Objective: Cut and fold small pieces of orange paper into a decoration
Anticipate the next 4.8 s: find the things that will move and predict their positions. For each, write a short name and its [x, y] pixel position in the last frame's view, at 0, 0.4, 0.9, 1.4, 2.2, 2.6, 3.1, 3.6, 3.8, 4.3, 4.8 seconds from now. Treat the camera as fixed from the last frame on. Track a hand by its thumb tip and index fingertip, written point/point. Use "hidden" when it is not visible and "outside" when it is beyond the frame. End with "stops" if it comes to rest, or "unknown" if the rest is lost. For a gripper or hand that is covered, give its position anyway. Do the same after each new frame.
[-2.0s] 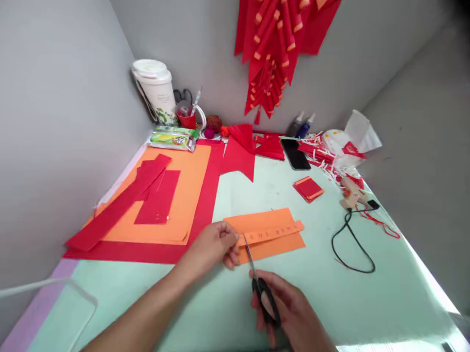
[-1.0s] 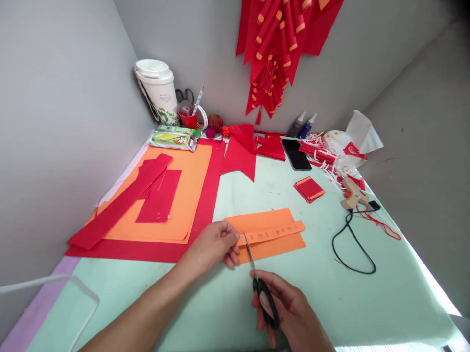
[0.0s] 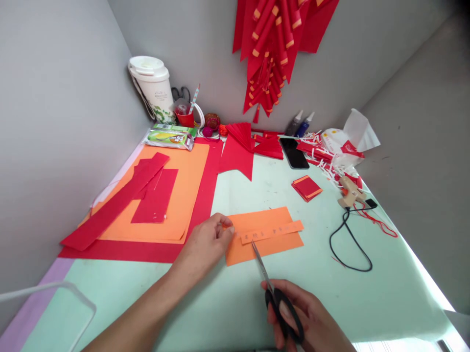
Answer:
black-handled scissors: [273, 293] [272, 293] [269, 291] [264, 281] [262, 278] [262, 278] [264, 280] [280, 290] stops
left hand: [232, 229]/[231, 233] [244, 236]/[239, 250] [241, 235]/[238, 247] [241, 236]/[237, 248] [242, 237]/[236, 250] [242, 236]/[236, 250] [241, 236]/[236, 250] [246, 236]/[240, 245] [250, 236]/[244, 247] [248, 236]/[244, 247] [255, 232]/[245, 248]
right hand: [272, 297]/[261, 292] [271, 296]/[261, 292] [271, 297]/[258, 291] [265, 287]/[253, 279] [262, 285]/[252, 277] [262, 284]/[253, 277] [264, 286]/[255, 277] [281, 296]/[270, 287] stops

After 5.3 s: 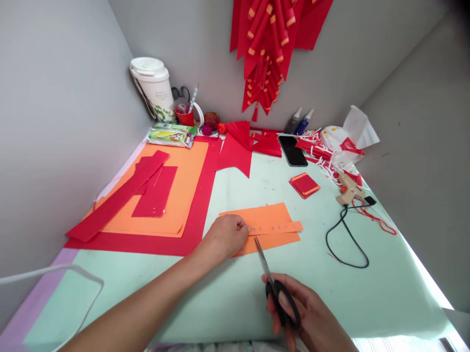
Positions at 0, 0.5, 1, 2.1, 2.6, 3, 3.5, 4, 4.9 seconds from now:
black-handled scissors: [273, 285] [268, 279] [265, 272] [264, 268] [265, 271] [278, 276] [279, 278] [279, 281] [277, 288]
left hand: [249, 228]/[246, 239] [242, 228]/[239, 240] [242, 229]/[239, 241] [244, 231]/[241, 244] [240, 226]/[236, 237] [239, 221]/[235, 224] [250, 231]/[248, 239] [246, 232]/[248, 241] [244, 230]/[243, 238]
right hand: [274, 292]/[263, 284] [269, 286]/[258, 277] [266, 276]/[256, 270] [264, 274]/[256, 268] [263, 276]/[256, 271] [279, 280]/[268, 272] [280, 283]/[269, 275] [282, 287]/[270, 278] [279, 298]/[267, 285]

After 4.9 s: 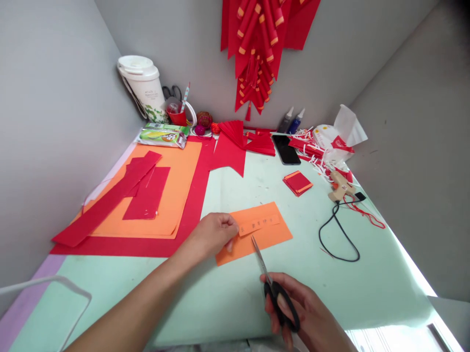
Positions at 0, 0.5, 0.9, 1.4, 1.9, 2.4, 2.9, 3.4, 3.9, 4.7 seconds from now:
black-handled scissors: [271, 286] [262, 281] [259, 271] stops
right hand: [273, 296]/[261, 284] [264, 287]/[254, 277] [262, 277]/[251, 269] [259, 275]/[248, 266] [257, 274]/[249, 266] [257, 276]/[249, 267] [256, 275]/[248, 267] [256, 278]/[249, 269] [256, 274]/[250, 267] [257, 273]/[250, 268]

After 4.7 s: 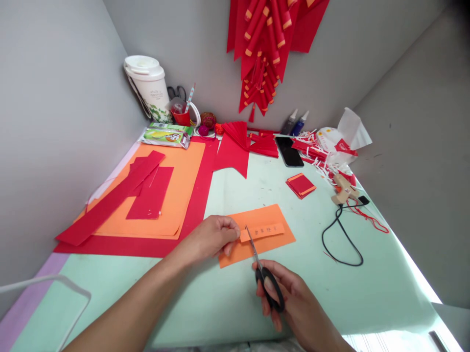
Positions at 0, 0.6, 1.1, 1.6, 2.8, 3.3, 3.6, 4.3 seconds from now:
black-handled scissors: [261, 271] [262, 269] [262, 270] [265, 271] [263, 199] [264, 197] stops
orange paper strip with written characters: [262, 232] [264, 231] [265, 231] [265, 234] [265, 234] [265, 234] [265, 234] [266, 207]
small orange paper square: hidden hidden hidden [241, 232] [235, 222] [237, 222] [237, 219] [235, 216]
left hand: [237, 236]/[240, 240] [240, 237]/[242, 242] [241, 238]/[241, 243] [236, 232]/[237, 237] [231, 222]/[229, 229] [234, 221]/[231, 229] [234, 217]/[230, 226] [228, 217]/[227, 225]
right hand: [261, 276]/[253, 270] [263, 273]/[253, 267] [262, 273]/[255, 270] [265, 276]/[257, 269] [275, 206]/[265, 195] [275, 204]/[265, 195] [276, 206]/[274, 209] [283, 203]/[280, 203]

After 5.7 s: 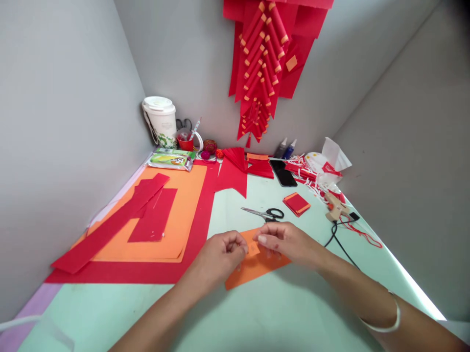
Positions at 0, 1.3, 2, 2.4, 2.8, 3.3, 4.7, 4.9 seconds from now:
black-handled scissors: [266, 214] [266, 214] [265, 215] [276, 213] [267, 272] [262, 274] stops
small orange paper square: [252, 249] [250, 240] [244, 232] [239, 226] [241, 227] [242, 228] stops
left hand: [248, 247]/[246, 256] [249, 242]/[245, 251] [244, 237]/[239, 245] [238, 231]/[234, 239] [239, 232]/[237, 239] stops
right hand: [259, 239]/[258, 246] [272, 222]/[266, 222] [277, 221]/[268, 212] [282, 223]/[276, 209] [270, 284]/[261, 262] [264, 288]/[257, 265] [267, 285]/[260, 266] [265, 289]/[257, 266]

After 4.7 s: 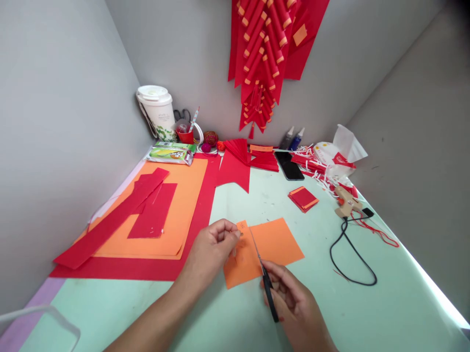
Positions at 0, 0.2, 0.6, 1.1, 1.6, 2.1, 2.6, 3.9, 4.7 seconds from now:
black-handled scissors: [265, 275] [264, 274] [264, 273] [280, 270] [285, 269] [286, 273] [284, 273] [275, 252] [273, 251]
small orange paper square: [242, 227] [243, 228] [244, 228] [255, 246] [258, 259] [258, 259] [258, 259] hidden hidden
small orange paper square: hidden hidden hidden hidden [242, 261] [241, 260] [249, 259] [263, 270] [260, 267]
left hand: [241, 232]/[238, 240] [240, 232]/[237, 241] [242, 232]/[239, 240] [252, 248]/[249, 258] [243, 241]/[237, 251] [240, 267]/[239, 259] [248, 258]/[238, 261] [262, 265]/[257, 269] [256, 260]/[257, 269]
right hand: [267, 286]/[261, 265] [266, 290]/[258, 265] [266, 287]/[259, 266] [281, 284]/[275, 263] [288, 282]/[282, 263] [290, 288]/[283, 266] [287, 288]/[281, 267] [274, 272]/[275, 243] [274, 271]/[274, 242]

